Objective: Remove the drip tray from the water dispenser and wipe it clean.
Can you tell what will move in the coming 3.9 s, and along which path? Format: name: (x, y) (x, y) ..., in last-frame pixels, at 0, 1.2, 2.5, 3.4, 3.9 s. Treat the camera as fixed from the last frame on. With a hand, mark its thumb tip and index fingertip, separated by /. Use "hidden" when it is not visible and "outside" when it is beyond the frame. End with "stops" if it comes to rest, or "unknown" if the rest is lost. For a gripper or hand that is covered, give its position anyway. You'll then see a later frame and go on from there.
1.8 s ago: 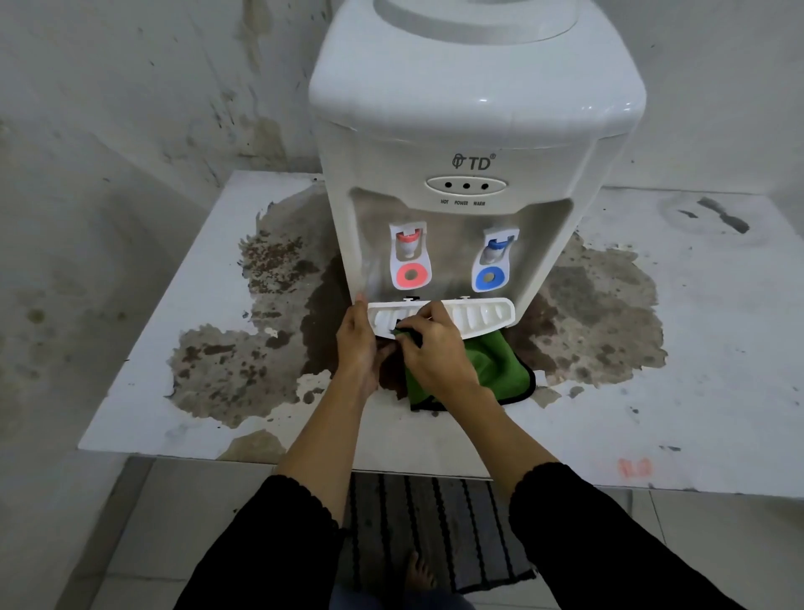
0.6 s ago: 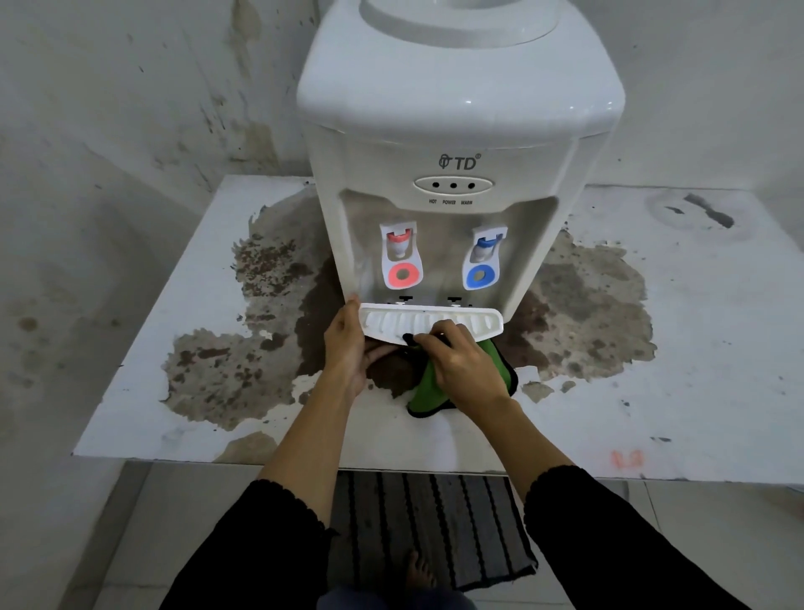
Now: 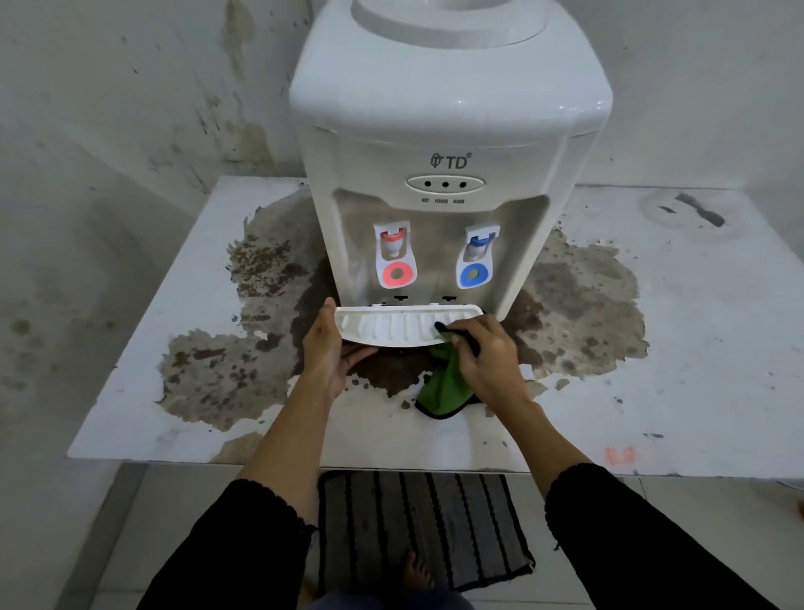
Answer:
white plastic drip tray: (407, 325) (350, 302) (318, 301) (331, 289) (332, 288)
left hand: (334, 300)/(353, 311) (316, 290)/(334, 288) (297, 287)/(313, 289) (306, 273)/(326, 277) (308, 273)/(329, 277)
right hand: (459, 337)/(452, 325) (417, 339)/(414, 335) (381, 369)/(378, 351) (381, 357)/(398, 343) (380, 354)/(392, 346)

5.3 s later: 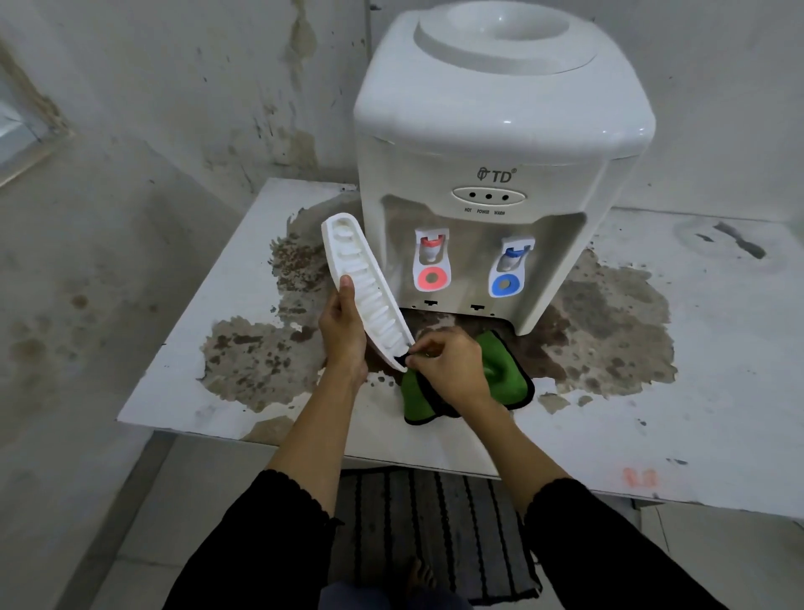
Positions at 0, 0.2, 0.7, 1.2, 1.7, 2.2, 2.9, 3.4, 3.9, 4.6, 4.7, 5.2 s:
white plastic drip tray: (367, 293) (369, 291) (354, 291) (355, 300) (355, 301) (337, 290) (338, 285) (344, 283) (346, 279) (353, 278) stops
green cloth with black trim: (470, 379) (469, 382) (469, 377) (472, 376) (473, 378) (471, 381) (466, 391) (477, 385) (451, 370) (451, 372) (453, 371) (458, 372)
left hand: (347, 276)/(361, 278) (345, 274)/(362, 276) (332, 279)/(347, 281) (333, 288)/(347, 289) (333, 288)/(346, 288) (312, 280)/(325, 280) (310, 274)/(325, 271) (317, 270)/(334, 268) (321, 267)/(340, 270) (328, 267)/(339, 267) stops
right hand: (411, 356)/(417, 347) (411, 355)/(409, 344) (401, 359)/(413, 335) (419, 350)/(414, 341) (418, 352)/(415, 344) (454, 338)/(449, 328) (463, 373)/(486, 352) (477, 372)/(491, 365) (406, 332)/(426, 324) (405, 339)/(410, 341) (407, 333)/(414, 337) (418, 341)/(415, 341)

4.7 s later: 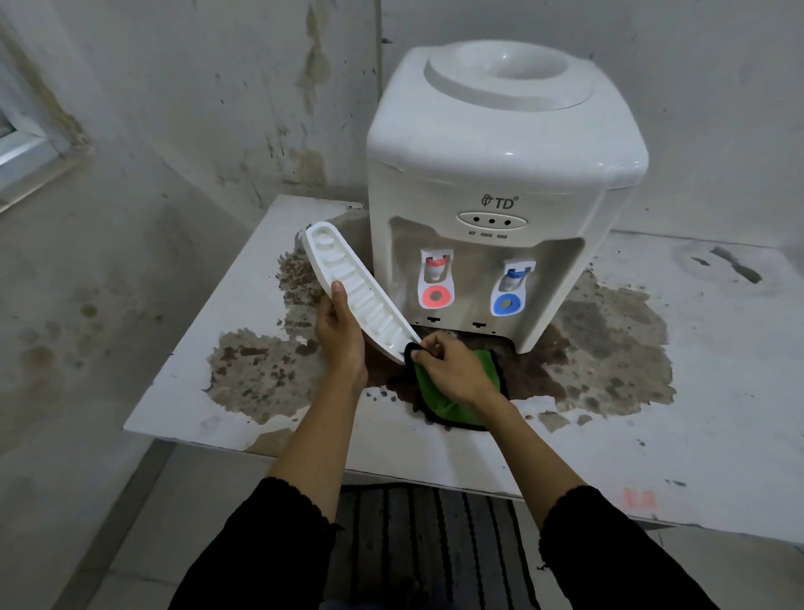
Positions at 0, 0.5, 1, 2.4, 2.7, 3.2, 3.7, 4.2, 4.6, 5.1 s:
white plastic drip tray: (361, 294) (361, 293) (359, 294) (358, 296) (371, 293) (347, 272) (353, 292) (346, 303) (340, 305) (343, 320)
green cloth with black trim: (455, 387) (460, 389) (465, 379) (460, 381) (462, 384) (456, 372) (450, 373) (443, 390) (430, 388) (424, 382)
left hand: (336, 283)/(348, 282) (338, 283)/(352, 285) (334, 285)/(351, 292) (341, 280)/(344, 283) (354, 276)/(361, 284) (322, 255)/(336, 263) (329, 275)/(339, 282) (323, 287)/(335, 292) (316, 289)/(330, 296) (313, 309)/(309, 318)
right hand: (411, 349)/(418, 353) (422, 357)/(418, 357) (412, 365)/(416, 349) (424, 336)/(442, 323) (421, 340)/(413, 332) (427, 314)/(427, 301) (422, 320)/(417, 308) (407, 357)/(396, 347) (411, 370)/(398, 362) (422, 336)/(418, 326)

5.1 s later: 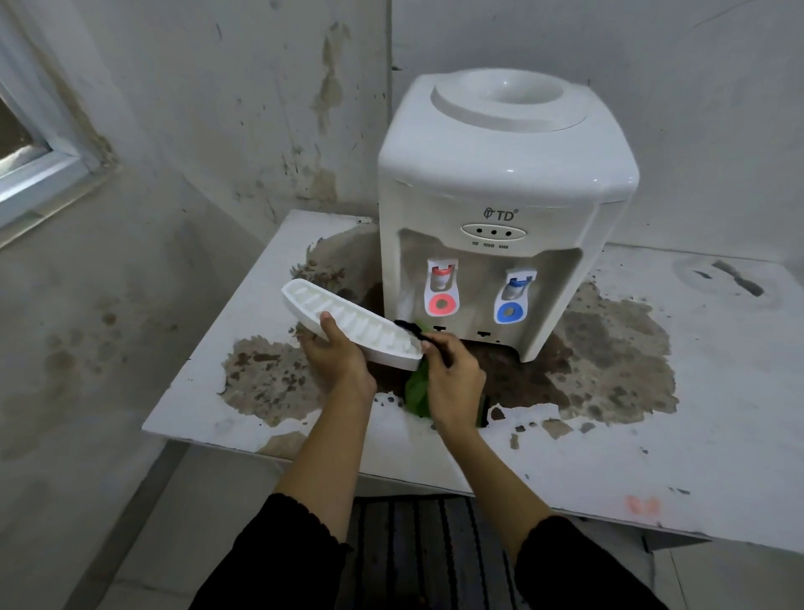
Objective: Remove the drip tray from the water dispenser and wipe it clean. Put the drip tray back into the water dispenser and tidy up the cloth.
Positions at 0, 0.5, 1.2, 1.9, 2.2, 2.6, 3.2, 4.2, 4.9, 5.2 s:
white plastic drip tray: (353, 326) (349, 327) (387, 337) (396, 362) (375, 355) (389, 373) (432, 360) (472, 329) (468, 316) (467, 319)
green cloth with black trim: (430, 385) (428, 384) (444, 388) (443, 381) (443, 391) (429, 404) (494, 419) stops
left hand: (325, 315)/(321, 324) (325, 321)/(318, 335) (372, 331)/(346, 323) (358, 347)/(367, 361) (365, 343)/(376, 355) (398, 340)/(412, 359) (401, 338)/(402, 353) (419, 334)/(419, 338) stops
right hand: (428, 341)/(424, 332) (430, 342)/(428, 336) (456, 342)/(468, 344) (458, 355)/(472, 340) (395, 380)/(406, 352) (379, 407)/(369, 380) (573, 411)/(566, 404) (517, 353)/(520, 362) (507, 345)/(517, 352) (505, 347)/(513, 355)

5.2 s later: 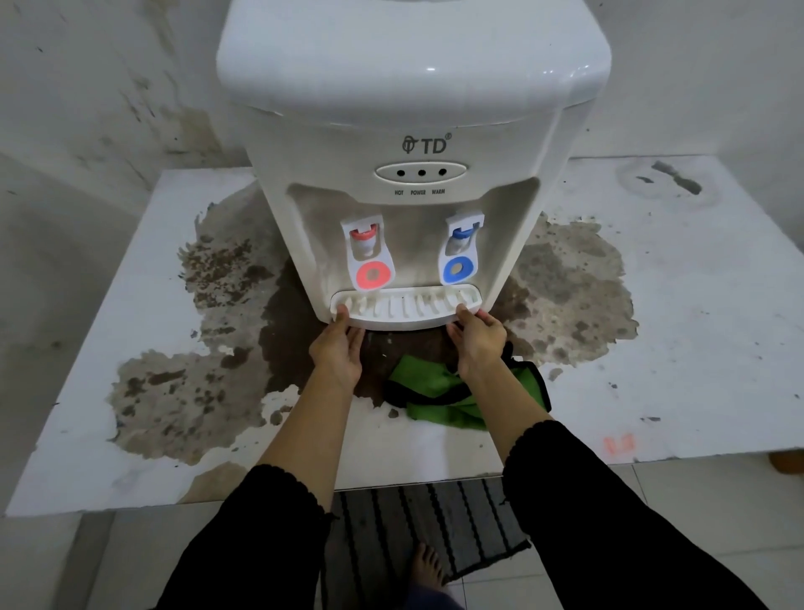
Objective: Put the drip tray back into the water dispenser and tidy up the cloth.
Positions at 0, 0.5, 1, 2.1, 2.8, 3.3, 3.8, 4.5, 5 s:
white plastic drip tray: (406, 306) (406, 310) (401, 350) stops
green cloth with black trim: (455, 392) (455, 392) (478, 398) (444, 348) (404, 318) (415, 316) (429, 331) (362, 308) (173, 353)
left hand: (352, 305)/(353, 313) (355, 309)/(350, 320) (437, 399)/(431, 356) (385, 350)/(401, 331) (385, 210)/(398, 188) (408, 238)/(404, 182) (379, 295)/(317, 211) (289, 227)/(307, 240) (91, 296)/(112, 307)
right hand: (458, 306)/(467, 310) (457, 307)/(466, 312) (504, 362)/(510, 343) (486, 313)/(481, 292) (533, 216)/(490, 251) (492, 325)/(502, 276) (506, 343)/(501, 274) (436, 248)/(406, 254) (203, 373)/(192, 303)

